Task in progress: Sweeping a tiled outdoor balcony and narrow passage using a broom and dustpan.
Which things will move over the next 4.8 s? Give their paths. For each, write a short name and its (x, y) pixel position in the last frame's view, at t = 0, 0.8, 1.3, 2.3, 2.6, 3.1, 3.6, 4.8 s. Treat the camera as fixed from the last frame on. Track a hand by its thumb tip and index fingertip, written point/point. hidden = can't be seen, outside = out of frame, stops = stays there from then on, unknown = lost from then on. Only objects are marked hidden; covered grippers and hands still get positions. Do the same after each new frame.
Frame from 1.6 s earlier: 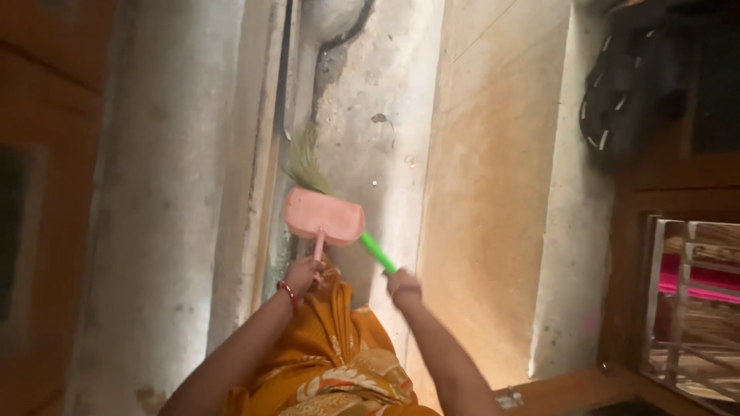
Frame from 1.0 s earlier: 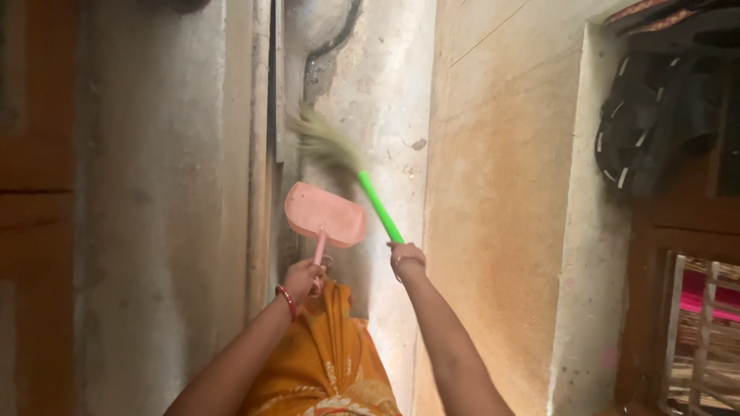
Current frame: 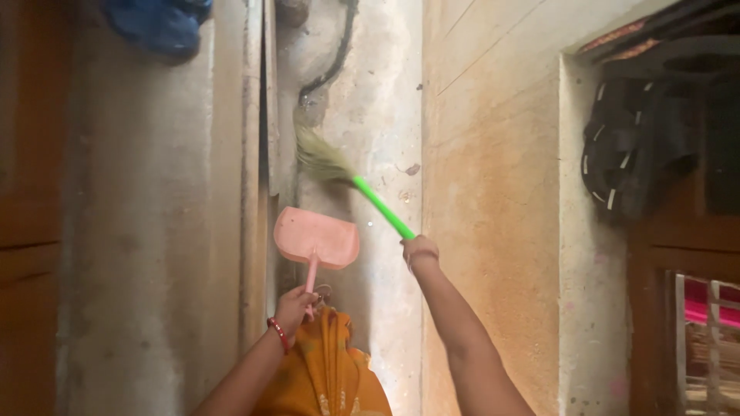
pink plastic dustpan: (316, 243) (344, 239) (360, 248) (369, 223) (333, 176) (359, 154) (348, 149) (403, 137)
grass broom with green handle: (360, 183) (422, 214) (402, 264) (422, 281) (398, 171) (432, 203) (413, 112) (438, 96)
left hand: (315, 295)/(320, 291) (334, 289)/(337, 290) (348, 297)/(349, 300) (367, 261)/(362, 265) (337, 222)/(339, 223) (354, 190)/(353, 192) (342, 194)/(342, 198) (409, 196)/(405, 194)
right hand: (400, 243)/(402, 245) (467, 289)/(465, 286) (474, 309)/(482, 309) (429, 294)/(427, 296) (375, 222)/(372, 218) (441, 322)/(436, 309) (390, 167)/(388, 159) (486, 147)/(486, 151)

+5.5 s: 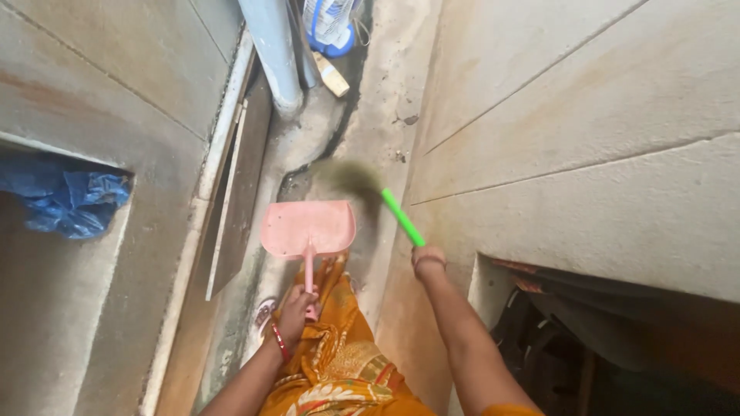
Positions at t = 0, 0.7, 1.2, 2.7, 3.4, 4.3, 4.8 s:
pink plastic dustpan: (309, 233) (321, 190) (337, 118) (350, 98) (329, 98) (325, 80) (344, 71)
grass broom with green handle: (387, 196) (398, 171) (399, 125) (404, 96) (375, 111) (399, 69) (403, 63)
left hand: (314, 293)/(316, 289) (329, 251)/(330, 246) (330, 177)/(331, 175) (335, 142)/(336, 144) (314, 144)/(316, 144) (310, 129)/(312, 129) (330, 117)/(331, 118)
right hand: (413, 254)/(415, 255) (422, 232)/(424, 233) (421, 179)/(420, 182) (426, 184)/(424, 190) (349, 163)/(348, 167) (366, 142)/(369, 146) (388, 129)/(388, 134)

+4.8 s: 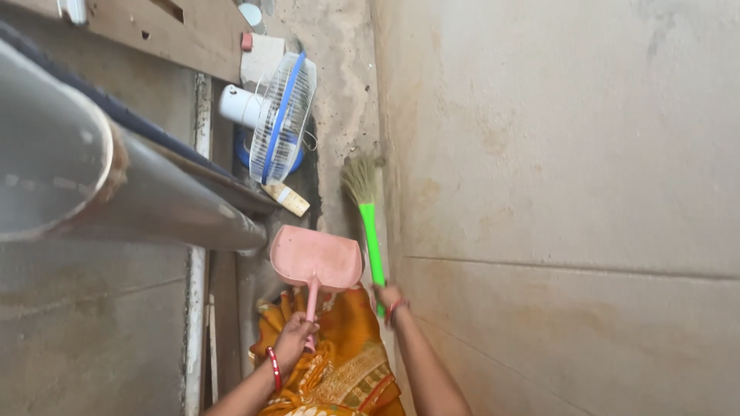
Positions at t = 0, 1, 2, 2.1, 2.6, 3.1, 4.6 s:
pink plastic dustpan: (316, 262) (341, 167) (352, 153) (353, 155) (374, 117) (358, 63) outside
grass broom with green handle: (368, 210) (370, 138) (361, 128) (373, 115) (371, 110) (392, 122) (361, 31)
left hand: (315, 325)/(315, 320) (356, 212)/(355, 214) (367, 201)/(366, 202) (368, 203)/(368, 203) (387, 170)/(387, 169) (374, 110)/(376, 112) (335, 31)/(335, 36)
right hand: (371, 284)/(371, 287) (390, 195)/(393, 203) (412, 170)/(413, 173) (409, 157)/(409, 160) (415, 147)/(412, 149) (414, 133)/(406, 135) (357, 35)/(359, 38)

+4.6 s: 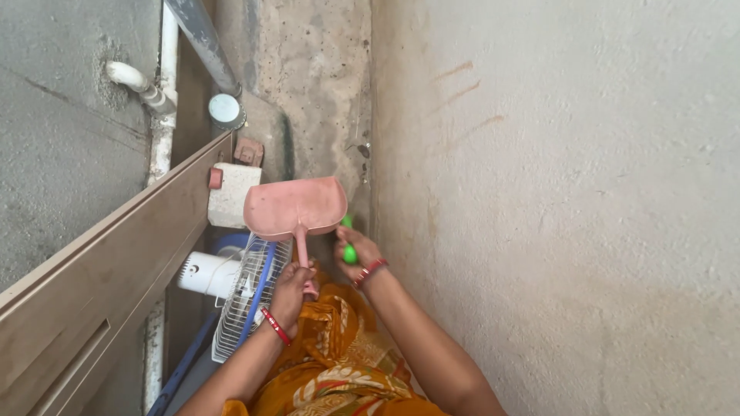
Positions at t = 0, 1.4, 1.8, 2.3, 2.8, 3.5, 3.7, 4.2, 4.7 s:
pink plastic dustpan: (296, 213) (312, 129) (325, 72) (299, 42) outside outside outside outside outside
grass broom with green handle: (346, 224) (364, 155) (344, 69) (329, 44) outside outside outside outside outside
left hand: (311, 270)/(311, 267) (328, 189)/(331, 186) (340, 137)/(343, 135) (315, 97)/(320, 101) outside outside outside outside outside
right hand: (341, 232)/(343, 231) (400, 183)/(397, 182) (385, 147)/(393, 153) (376, 115)/(382, 121) (398, 32)/(396, 32) (398, 2)/(400, 10) outside outside outside

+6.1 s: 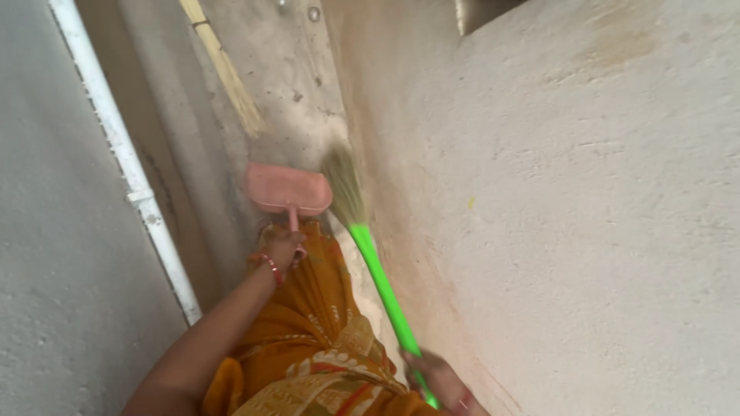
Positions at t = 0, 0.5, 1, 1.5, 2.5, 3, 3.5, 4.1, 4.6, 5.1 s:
pink plastic dustpan: (289, 193) (304, 203) (298, 189) (283, 191) (315, 223) (297, 186) (298, 129) (252, 155) (278, 166) (274, 155)
grass broom with green handle: (360, 232) (355, 236) (365, 227) (344, 207) (327, 121) (313, 64) (326, 146) (292, 127) stops
tied straw stick broom: (223, 66) (223, 66) (223, 66) (223, 66) (223, 66) (223, 66) (223, 66) (223, 66) (216, 64) (160, 87)
left hand: (300, 235)/(298, 239) (304, 244)/(304, 249) (303, 235)/(301, 240) (293, 237)/(293, 241) (318, 273)/(319, 274) (328, 241)/(326, 239) (330, 186)/(325, 179) (295, 188)/(291, 188) (310, 201)/(304, 199) (300, 191)/(295, 190)
right hand: (404, 350)/(398, 355) (358, 296)/(357, 303) (396, 358)/(393, 357) (346, 266)/(344, 273) (344, 206)/(341, 211) (353, 162)/(358, 166) (321, 170)/(325, 162) (248, 111)/(266, 102) (238, 98)/(244, 97) (185, 135)/(190, 114)

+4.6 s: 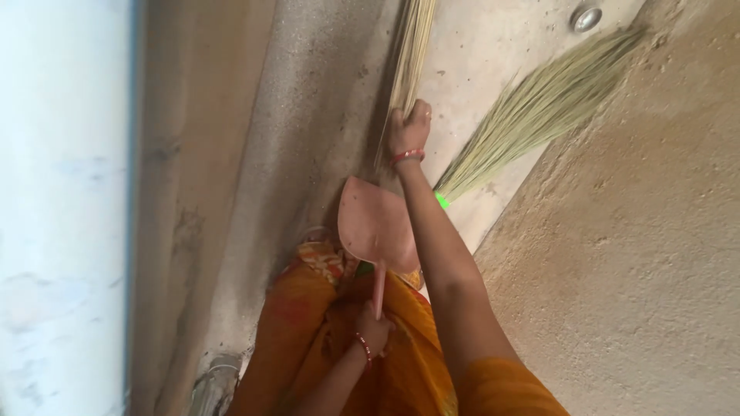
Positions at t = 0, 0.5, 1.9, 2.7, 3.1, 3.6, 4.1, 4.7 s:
pink plastic dustpan: (377, 230) (384, 220) (365, 181) (345, 313) (346, 408) outside outside hidden
grass broom with green handle: (442, 200) (442, 200) (443, 167) (475, 325) (547, 273) (602, 342) (636, 364) outside
tied straw stick broom: (412, 52) (297, 74) (378, 123) stops
left hand: (389, 322)/(383, 310) (387, 309)/(380, 297) (387, 289)/(383, 282) outside outside outside outside outside
right hand: (396, 112)/(406, 113) (281, 133)/(311, 101) (406, 198)/(419, 196) outside outside/(610, 408) outside outside outside

